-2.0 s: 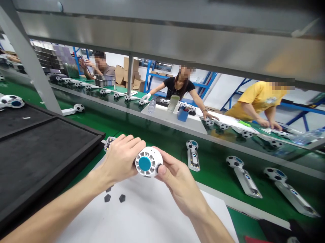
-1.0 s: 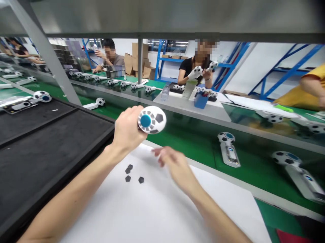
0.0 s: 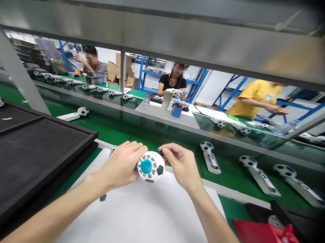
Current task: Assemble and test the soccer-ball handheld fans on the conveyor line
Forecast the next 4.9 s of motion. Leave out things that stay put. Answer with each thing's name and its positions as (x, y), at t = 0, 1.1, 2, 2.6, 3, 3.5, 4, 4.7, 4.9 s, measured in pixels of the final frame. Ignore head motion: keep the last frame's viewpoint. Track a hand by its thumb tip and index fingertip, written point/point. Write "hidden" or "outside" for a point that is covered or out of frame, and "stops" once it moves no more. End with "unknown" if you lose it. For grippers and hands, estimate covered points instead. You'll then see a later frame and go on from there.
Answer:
soccer-ball handheld fan: (140, 162) (138, 161) (138, 163) (137, 162) (137, 158) (136, 156) (135, 156) (135, 167) (134, 171)
black pentagon patch: (161, 153) (153, 153) (150, 156) (151, 159) (153, 170) (153, 171) (149, 173) (144, 174) (143, 176)
left hand: (136, 163)/(141, 163) (136, 158)/(139, 161) (136, 162)/(139, 163) (139, 155)/(140, 160) (144, 152)/(145, 155) (142, 152)/(145, 155) (142, 151)/(143, 155) (136, 166)/(141, 164) (139, 182)/(143, 170)
right hand: (162, 147)/(159, 151) (160, 154)/(157, 153) (159, 156)/(154, 154) (155, 157)/(158, 157) (153, 166)/(147, 152) (151, 167)/(142, 154) (146, 168)/(145, 153) (143, 171)/(138, 165) (143, 174)/(138, 170)

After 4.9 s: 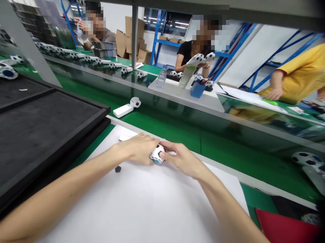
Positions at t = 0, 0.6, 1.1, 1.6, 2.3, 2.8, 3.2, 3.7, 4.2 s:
soccer-ball handheld fan: (148, 148) (147, 149) (149, 148) (149, 148) (149, 147) (149, 150) (150, 147) (160, 121) (133, 121)
black pentagon patch: (160, 155) (158, 159) hidden hidden (158, 156) (158, 156) (160, 153) (167, 130) hidden
left hand: (153, 160)/(157, 149) (159, 167)/(154, 154) (167, 161)/(157, 152) (166, 161)/(155, 154) (160, 165)/(160, 150) (160, 163)/(155, 153) (163, 162)/(159, 150) (174, 131)/(175, 90) (144, 85)/(145, 79)
right hand: (159, 153)/(153, 148) (157, 157)/(150, 150) (159, 159)/(150, 148) (160, 160)/(152, 148) (157, 156)/(152, 145) (158, 157)/(155, 147) (159, 152)/(158, 142) (179, 124)/(174, 83) (178, 110)/(176, 97)

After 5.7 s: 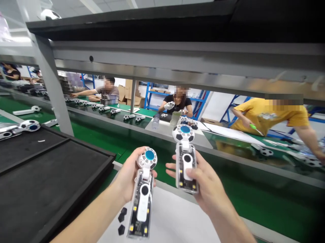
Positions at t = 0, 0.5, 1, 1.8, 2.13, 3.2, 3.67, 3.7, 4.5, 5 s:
soccer-ball handheld fan: (143, 192) (146, 190) (146, 191) (147, 195) (148, 195) (147, 200) (148, 193) (150, 193) (154, 215) (171, 228)
soccer-ball handheld fan: (186, 159) (189, 166) (193, 169) (205, 168) (203, 168) (203, 189) (187, 181) (186, 181) (171, 174) (148, 184)
left hand: (147, 148)/(153, 154) (147, 148)/(151, 145) (148, 148)/(151, 147) (152, 151)/(153, 150) (152, 151)/(155, 150) (159, 156)/(158, 157) (159, 157)/(156, 156) (159, 158)/(156, 158) (157, 168)/(157, 173) (161, 162)/(151, 158)
right hand: (185, 166)/(181, 148) (188, 175)/(187, 146) (192, 184)/(190, 148) (204, 179)/(198, 148) (204, 187)/(190, 151) (202, 180)/(192, 163) unknown

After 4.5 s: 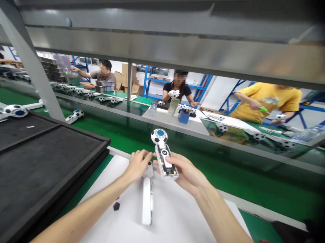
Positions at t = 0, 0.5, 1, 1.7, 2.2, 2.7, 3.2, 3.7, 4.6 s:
soccer-ball handheld fan: (148, 193) (161, 204) (161, 204) (161, 204) (153, 202) (80, 177) (91, 164) hidden hidden
soccer-ball handheld fan: (164, 155) (135, 164) (135, 163) (167, 146) (187, 155) (193, 155) (200, 156) stops
black pentagon patch: (116, 206) (116, 206) (116, 206) (116, 206) (113, 206) (110, 207) (132, 179) (187, 158) (206, 172)
left hand: (152, 152)/(152, 156) (154, 144)/(144, 141) (155, 147)/(145, 143) (157, 155)/(156, 152) (168, 186)/(168, 165) (143, 131)/(144, 119) (138, 123)/(139, 115) (172, 148)/(169, 148) (170, 142)/(166, 145)
right hand: (163, 156)/(159, 152) (139, 182)/(134, 168) (136, 186)/(135, 165) (170, 152)/(170, 146) (185, 154)/(186, 150) (117, 207)/(109, 208) (137, 174)/(137, 182) (185, 150)/(181, 158) (203, 169)/(199, 164)

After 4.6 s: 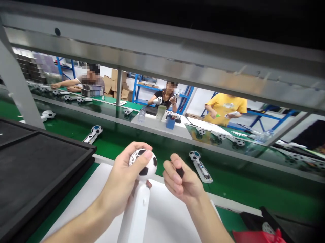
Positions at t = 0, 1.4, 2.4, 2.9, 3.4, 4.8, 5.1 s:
soccer-ball handheld fan: hidden (144, 204) (185, 203) (185, 205) (173, 195) (162, 180) (171, 177)
black pentagon patch: (180, 173) (149, 173) (172, 177) (176, 182) (176, 176) hidden hidden
left hand: (153, 149)/(150, 151) (142, 148)/(144, 152) (173, 180)/(158, 152) (174, 183)/(160, 153) (174, 179)/(159, 150) (141, 144)/(140, 130) (136, 141)/(139, 128)
right hand: (178, 171)/(176, 167) (147, 170)/(147, 148) (158, 175)/(158, 150) (159, 180)/(162, 154) (156, 176)/(156, 149) (141, 181)/(133, 172) (156, 179)/(145, 162)

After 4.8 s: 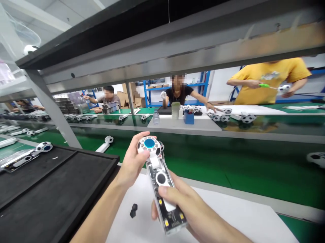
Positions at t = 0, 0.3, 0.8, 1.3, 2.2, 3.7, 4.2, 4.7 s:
soccer-ball handheld fan: (161, 182) (169, 176) (226, 140) (234, 137) (197, 154) (205, 153) (228, 148) (249, 144)
soccer-ball handheld fan: hidden hidden (171, 158) (178, 144) (163, 151) (165, 158) (92, 160) (99, 154)
left hand: (150, 149)/(149, 134) (146, 147)/(148, 133) (177, 161)/(171, 157) (185, 152)/(184, 145) (171, 163)/(163, 139) (172, 173)/(170, 148) (112, 142)/(106, 146) (123, 140)/(115, 144)
right hand: (154, 186)/(149, 177) (171, 183)/(159, 166) (224, 150)/(212, 131) (234, 156)/(224, 124) (194, 168)/(190, 139) (201, 166)/(198, 140) unknown

